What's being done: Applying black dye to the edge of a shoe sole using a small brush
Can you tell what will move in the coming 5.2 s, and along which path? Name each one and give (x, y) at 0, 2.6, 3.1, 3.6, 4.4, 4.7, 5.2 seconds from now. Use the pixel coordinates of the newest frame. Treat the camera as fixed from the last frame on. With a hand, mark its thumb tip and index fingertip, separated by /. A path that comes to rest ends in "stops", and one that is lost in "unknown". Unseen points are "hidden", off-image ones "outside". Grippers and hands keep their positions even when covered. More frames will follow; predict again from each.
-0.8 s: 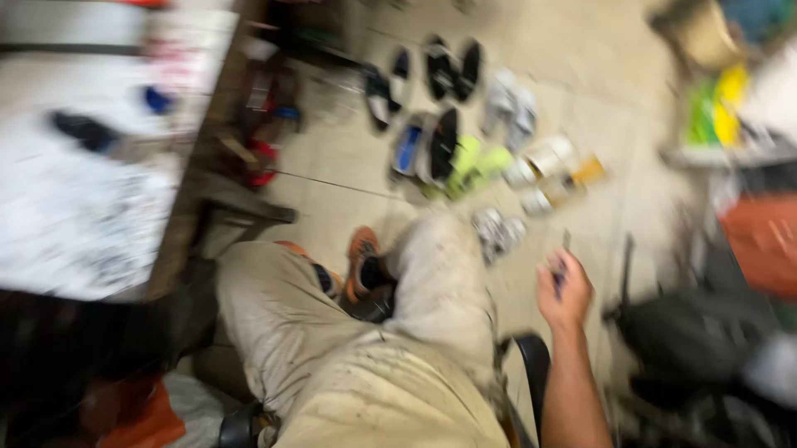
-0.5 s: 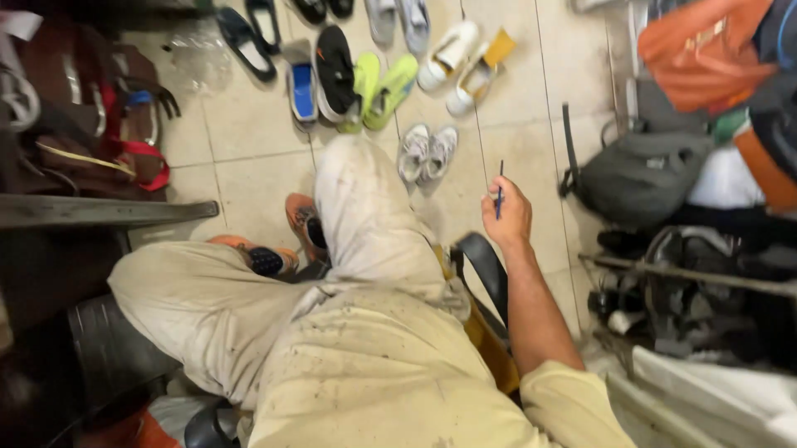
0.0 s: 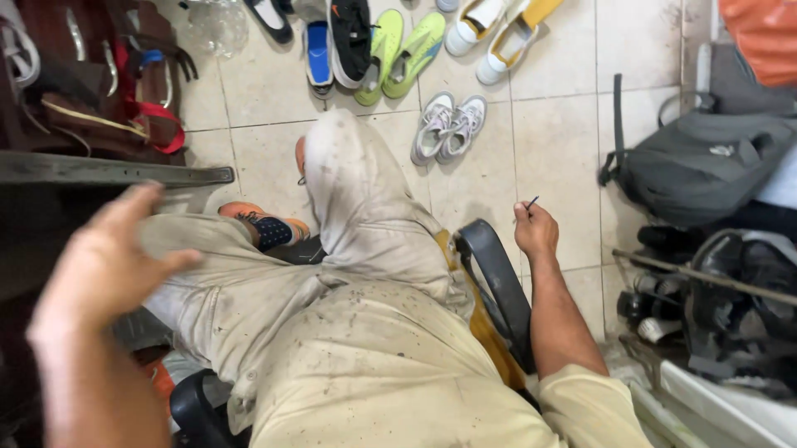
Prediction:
small blue-handled paintbrush: (530, 204) hidden hidden hidden outside outside outside
black sneaker with white sole: hidden (208, 203) (63, 349) outside outside outside outside
left hand: (211, 263)/(175, 198) (227, 228)/(209, 197) unknown
right hand: (519, 206)/(517, 209) (162, 376)/(131, 281) (106, 363)/(88, 313) outside outside outside outside

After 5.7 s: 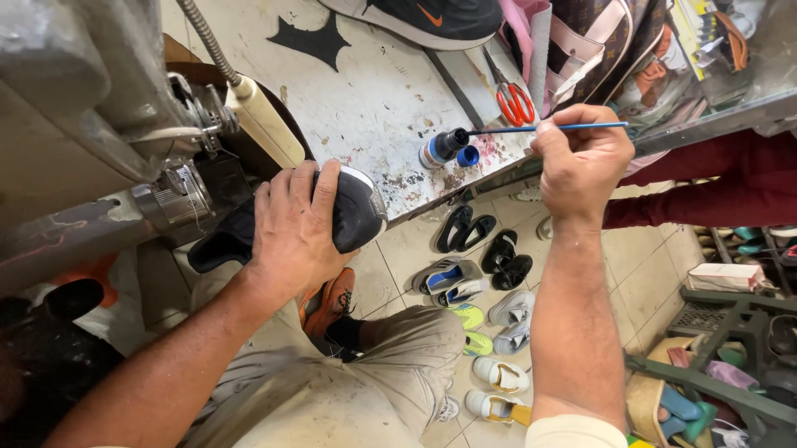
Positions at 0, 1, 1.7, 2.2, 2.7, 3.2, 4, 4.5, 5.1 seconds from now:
small blue-handled paintbrush: (545, 128) (567, 190) (481, 250) (474, 243) (472, 234) (473, 237) (477, 259) (514, 286) (504, 356)
black sneaker with white sole: (299, 218) (303, 219) (297, 220) (298, 216) (297, 215) (296, 215) (294, 216) (311, 264) (351, 312)
left hand: (355, 247)/(333, 160) (352, 240)/(340, 165) (327, 227)/(350, 179) (328, 229)/(351, 179) (332, 244)/(352, 179) (329, 231)/(354, 180) (330, 232)/(353, 179) (345, 315)/(356, 217) (355, 371)/(404, 287)
right hand: (543, 121)/(554, 118) (593, 198)/(589, 193) (474, 254)/(492, 249) (467, 246)/(485, 243) (467, 235)/(484, 237) (466, 239)/(484, 241) (463, 260)/(482, 267) (501, 293)/(521, 293) (485, 353)/(500, 357)

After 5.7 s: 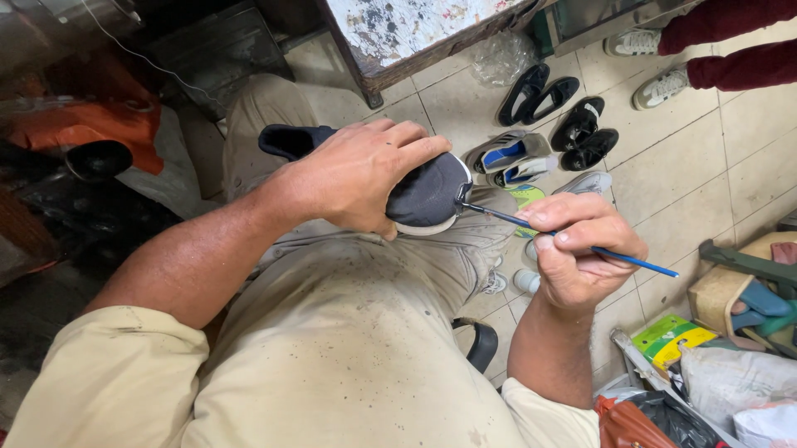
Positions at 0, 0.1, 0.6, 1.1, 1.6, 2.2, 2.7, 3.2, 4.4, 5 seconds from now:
black sneaker with white sole: (380, 178) (379, 177) (380, 176) (378, 176) (380, 178) (377, 179) (377, 177) (385, 175) (399, 165) (396, 165)
left hand: (387, 242)/(446, 150) (388, 242)/(447, 149) (388, 241)/(446, 149) (388, 241)/(443, 148) (386, 242)/(446, 149) (385, 244)/(442, 152) (384, 243)/(442, 149) (391, 238)/(446, 147) (428, 202)/(456, 144) (423, 192)/(459, 147)
right hand: (544, 238)/(562, 241) (544, 237)/(562, 240) (542, 240)/(559, 243) (542, 242)/(558, 248) (544, 239)/(561, 245) (529, 238)/(547, 248) (529, 246)/(544, 254) (541, 232)/(558, 242) (535, 231)/(559, 240) (534, 241)/(556, 252)

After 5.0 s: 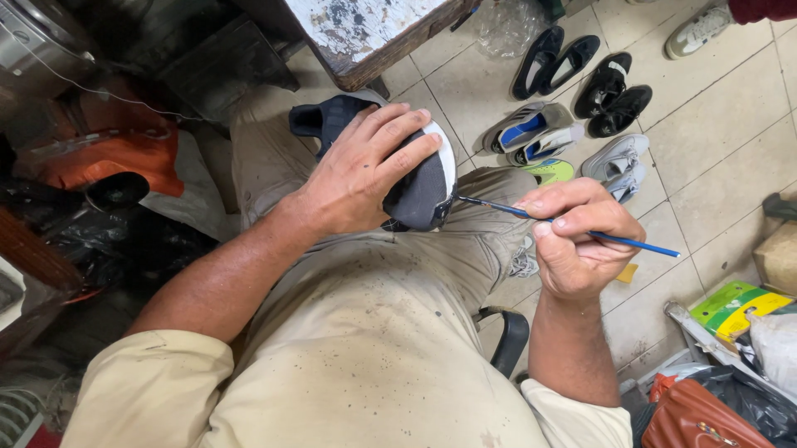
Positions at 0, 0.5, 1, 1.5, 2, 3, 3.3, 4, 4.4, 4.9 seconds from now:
small blue-handled paintbrush: (567, 225) (568, 231) (564, 234) (551, 246) (542, 238) (525, 250) (526, 241) (547, 241) (552, 243) (563, 231)
black sneaker with white sole: (384, 162) (376, 158) (359, 155) (349, 155) (340, 162) (341, 183) (339, 180) (358, 172) (374, 172) (381, 171)
left hand: (418, 185)/(442, 136) (395, 180)/(443, 137) (393, 166)/(435, 142) (391, 170)/(429, 143) (386, 186)/(421, 150) (371, 230)/(412, 168) (374, 212)/(411, 161) (377, 187)/(424, 151) (379, 198)/(424, 151) (386, 200)/(432, 158)
right hand: (534, 224)/(559, 233) (531, 227)/(554, 237) (528, 230)/(545, 235) (510, 240)/(526, 246) (503, 229)/(518, 237) (490, 240)/(502, 248) (491, 231)/(505, 239) (516, 229)/(532, 234) (521, 239)/(540, 236) (533, 230)/(554, 230)

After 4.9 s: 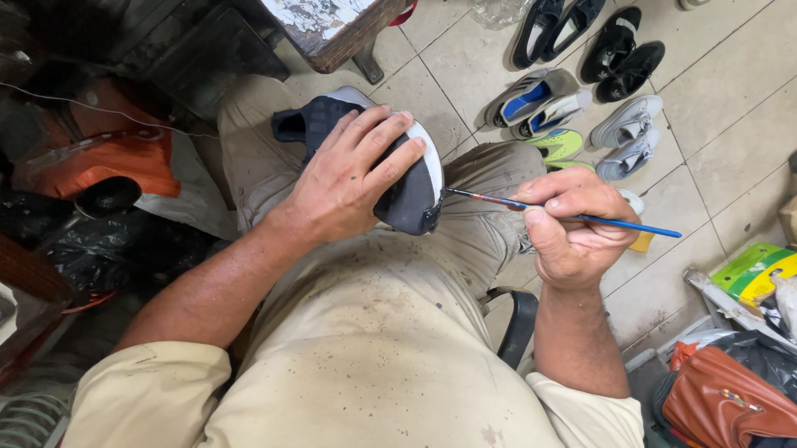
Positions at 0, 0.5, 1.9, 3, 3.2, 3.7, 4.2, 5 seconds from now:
small blue-handled paintbrush: (563, 212) (562, 219) (540, 241) (563, 226) (561, 230) (574, 196) (548, 204) (635, 253)
black sneaker with white sole: (370, 159) (366, 158) (342, 152) (373, 175) (373, 173) (396, 170) (403, 140) (437, 172)
left hand: (379, 188)/(421, 142) (373, 177)/(422, 142) (389, 160)/(420, 143) (377, 236)/(433, 131) (378, 232)/(431, 128) (383, 224)/(432, 124) (423, 165)/(424, 98) (435, 200)/(491, 104)
right hand: (531, 212)/(554, 210) (529, 220)/(551, 216) (498, 230)/(517, 238) (517, 219)/(542, 231) (512, 222)/(536, 237) (535, 180)/(548, 192) (527, 198)/(536, 206) (586, 220)/(587, 243)

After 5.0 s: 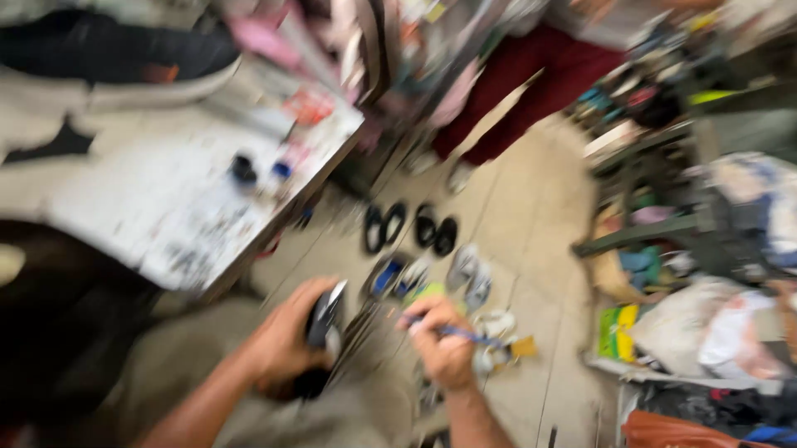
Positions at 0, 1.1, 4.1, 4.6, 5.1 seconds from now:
small blue-handled paintbrush: (446, 329) (430, 308) (532, 313) (454, 315) (446, 331)
black sneaker with white sole: (319, 339) (323, 330) hidden hidden (301, 325)
right hand: (412, 322)/(420, 335) (393, 305)/(411, 309) (527, 302)/(517, 280) (444, 303)/(437, 294) (414, 320)/(417, 323)

